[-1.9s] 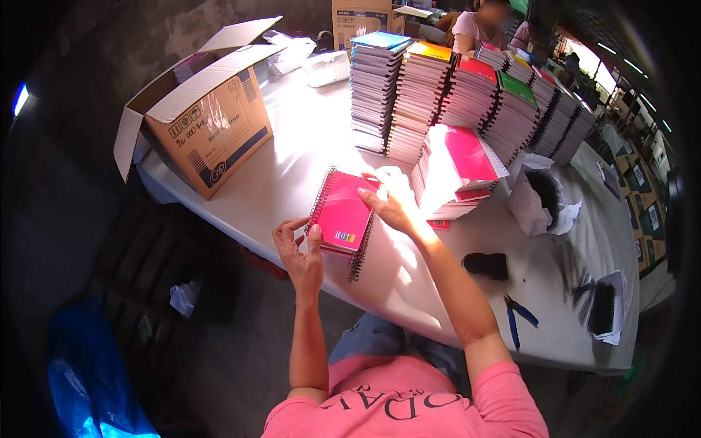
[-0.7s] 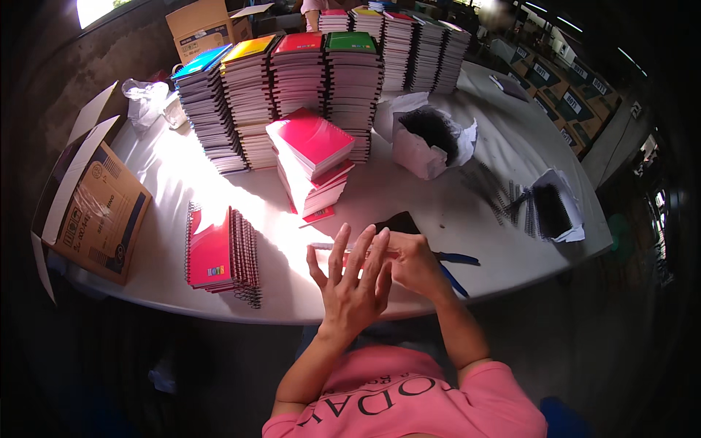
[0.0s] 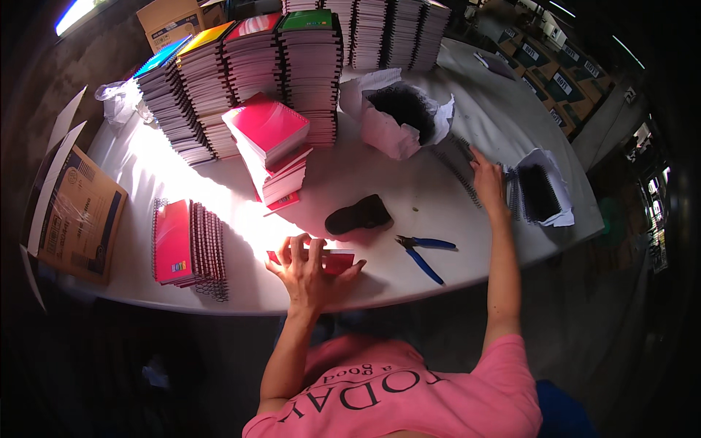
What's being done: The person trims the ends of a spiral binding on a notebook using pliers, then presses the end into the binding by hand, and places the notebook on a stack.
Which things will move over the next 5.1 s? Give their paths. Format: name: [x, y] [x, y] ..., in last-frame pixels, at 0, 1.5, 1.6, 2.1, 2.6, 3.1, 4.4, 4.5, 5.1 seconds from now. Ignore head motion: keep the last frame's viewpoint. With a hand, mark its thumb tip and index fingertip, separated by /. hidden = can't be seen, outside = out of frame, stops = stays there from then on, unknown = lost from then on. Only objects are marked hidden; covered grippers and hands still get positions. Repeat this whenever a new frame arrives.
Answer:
black rubber pad: [358, 216] [358, 216] [358, 216] [358, 216] [353, 214] [354, 245] [330, 240] [341, 238] [307, 228]
pink notebook: [318, 261] [318, 259] [317, 260] [319, 259] [320, 262] [321, 262] [322, 256] [324, 255] [334, 255]
black spiral coil: [466, 175] [369, 249] [370, 250] [367, 255] [386, 264] [386, 264] [371, 252] [369, 256] [355, 254]
left hand: [354, 261]/[324, 252] [352, 262]/[325, 251] [352, 262]/[325, 250] [344, 263]/[320, 249] [352, 269]/[319, 260] [343, 269]/[316, 261] [333, 261]/[293, 240] [331, 259]/[292, 239] [329, 263]/[308, 243]
right hand: [476, 167]/[472, 147] [360, 253]/[349, 241] [360, 255]/[347, 246] [357, 255]/[350, 241] [373, 217]/[353, 205] [364, 249]/[350, 241] [336, 236]/[324, 233] [334, 239]/[322, 236] [320, 225]/[311, 225]

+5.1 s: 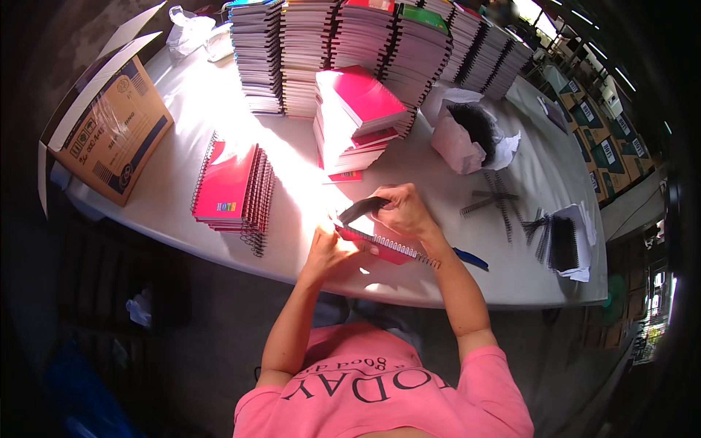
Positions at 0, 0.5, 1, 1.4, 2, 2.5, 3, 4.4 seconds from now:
blue-handled pliers: [469, 258] [469, 258] [454, 262] [407, 260] [398, 271] [446, 257] [460, 265] [460, 265]
black rubber pad: [363, 209] [363, 214] [417, 209] stops
pink notebook: [372, 243] [374, 245] [375, 235] [371, 222] [378, 220] [356, 226] [233, 173] [223, 179]
black spiral coil: [396, 247] [392, 248] [381, 219] [383, 212] [386, 217] [362, 205] [199, 167] [248, 186]
left hand: [369, 250]/[355, 224] [367, 249]/[352, 224] [355, 228]/[348, 223] [368, 231]/[352, 232] [377, 240]/[366, 237] [325, 223]/[310, 217] [200, 216]/[183, 203] [188, 235]/[159, 217]
right hand: [375, 210]/[366, 207] [375, 217]/[362, 209] [445, 278]/[460, 250] [390, 279]/[398, 249] [397, 281]/[388, 265] [431, 263]/[448, 239] [255, 136]/[263, 110] [374, 108]/[395, 97]

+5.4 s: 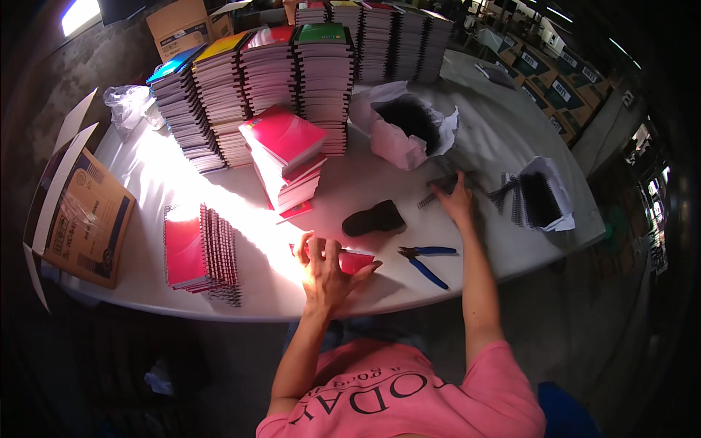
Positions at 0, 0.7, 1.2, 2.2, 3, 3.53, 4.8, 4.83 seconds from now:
black rubber pad: [372, 219] [372, 219] [372, 219] [372, 219] [365, 219] [356, 268] [318, 268] [313, 274]
pink notebook: [343, 260] [339, 268] [331, 268] [329, 269] [328, 269] [329, 271] [344, 272] [341, 272]
black spiral coil: [440, 192] [435, 244] [448, 235] [386, 260] [401, 278] [406, 276] [365, 272] [361, 274]
left hand: [369, 260]/[341, 244] [367, 268]/[338, 251] [361, 266]/[330, 259] [365, 269]/[330, 261] [357, 274]/[322, 256] [351, 278]/[320, 261] [342, 282]/[293, 249] [342, 280]/[294, 249]
right hand: [440, 187]/[459, 169] [395, 250]/[385, 240] [455, 241]/[458, 233] [371, 266]/[364, 257] [386, 229]/[367, 213] [371, 255]/[360, 249] [325, 253]/[313, 249] [326, 251]/[314, 246]

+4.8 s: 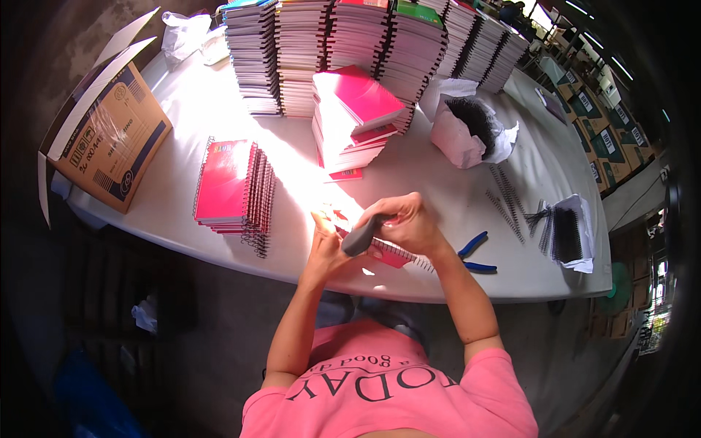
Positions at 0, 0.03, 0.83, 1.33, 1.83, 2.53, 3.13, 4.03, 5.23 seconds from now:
blue-handled pliers: [469, 256] [469, 256] [481, 255] [403, 247] [402, 255] [469, 252] stops
black rubber pad: [363, 235] [355, 241] [395, 205] stops
pink notebook: [376, 249] [372, 247] [382, 224] [383, 217] [371, 218] [254, 179] [223, 180] stops
pink notebook: [359, 96] [359, 96] [359, 96] [359, 96] [359, 96] [359, 96] [368, 96] [382, 242] [375, 237]
black spiral coil: [399, 253] [394, 254] [393, 213] [390, 211] [380, 205] [222, 170] [200, 174] stops
left hand: [371, 257]/[333, 212] [372, 256]/[333, 212] [368, 220]/[334, 187] [363, 228]/[316, 189] [352, 221]/[287, 196] [218, 225]/[182, 209] [211, 213]/[175, 203] [408, 251]/[390, 226] [404, 248]/[383, 222]
right hand: [371, 223]/[361, 216] [371, 221]/[361, 213] [460, 262]/[475, 238] [385, 264]/[389, 234] [391, 265]/[393, 236] [282, 154]/[295, 117] [387, 91]/[402, 84] [477, 216]/[487, 193] [420, 249]/[410, 240]

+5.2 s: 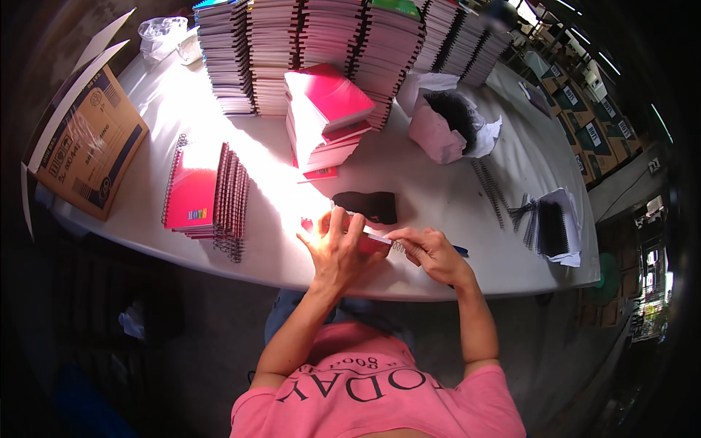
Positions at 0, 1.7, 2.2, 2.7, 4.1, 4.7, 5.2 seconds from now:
blue-handled pliers: [460, 252] [460, 252] [460, 252] [460, 252] [367, 285] [447, 262] [447, 262]
black rubber pad: [366, 206] [394, 252] [358, 237] [342, 211] [393, 209] stops
pink notebook: [353, 238] [347, 238] [354, 249] [357, 247] [361, 209] [307, 221] [201, 143]
black spiral coil: [402, 249] [420, 261] [392, 260] [380, 250] [367, 209] [306, 191] [263, 189]
left hand: [383, 249]/[360, 223] [367, 252]/[339, 232] [363, 251]/[330, 221] [357, 252]/[339, 221] [348, 235]/[293, 213] [249, 239]/[211, 210] [173, 223]/[158, 207]
right hand: [398, 250]/[388, 241] [386, 239]/[378, 229] [372, 223]/[362, 216] [361, 214]/[352, 206] [381, 281]/[362, 263] [346, 214]/[354, 178] [181, 120]/[156, 101]

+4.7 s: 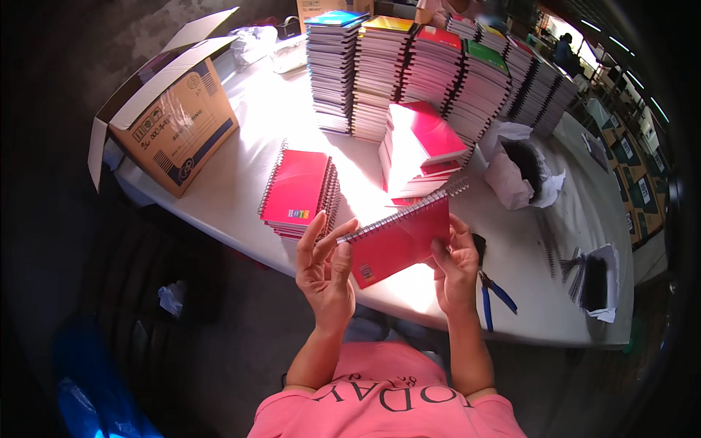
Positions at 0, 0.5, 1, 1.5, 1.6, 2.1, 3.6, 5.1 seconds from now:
black rubber pad: [479, 247] [479, 247] [479, 247] [479, 247] [479, 247] [479, 247] [479, 247] [467, 267]
pink notebook: [399, 240] [318, 151] [300, 184] stops
pink notebook: [426, 132] [426, 132] [432, 131] [430, 130] [425, 186] [429, 271] [419, 275] [415, 279]
black spiral coil: [403, 214] [368, 204] [329, 195] stops
black spiral coil: hidden hidden hidden hidden hidden hidden [472, 281] [466, 296]
left hand: [349, 245]/[316, 212] [266, 216]/[250, 198] [299, 219]/[277, 193] [301, 229]/[250, 204] [376, 279]/[335, 243] [441, 276]/[432, 246] [445, 282]/[422, 265] [434, 287]/[413, 270]
right hand: [433, 240]/[442, 210] [300, 125]/[278, 101] [438, 126]/[453, 113] [438, 141]/[454, 129] [436, 198]/[448, 183] [530, 244]/[546, 229] [460, 286]/[461, 275] [466, 271]/[461, 261]

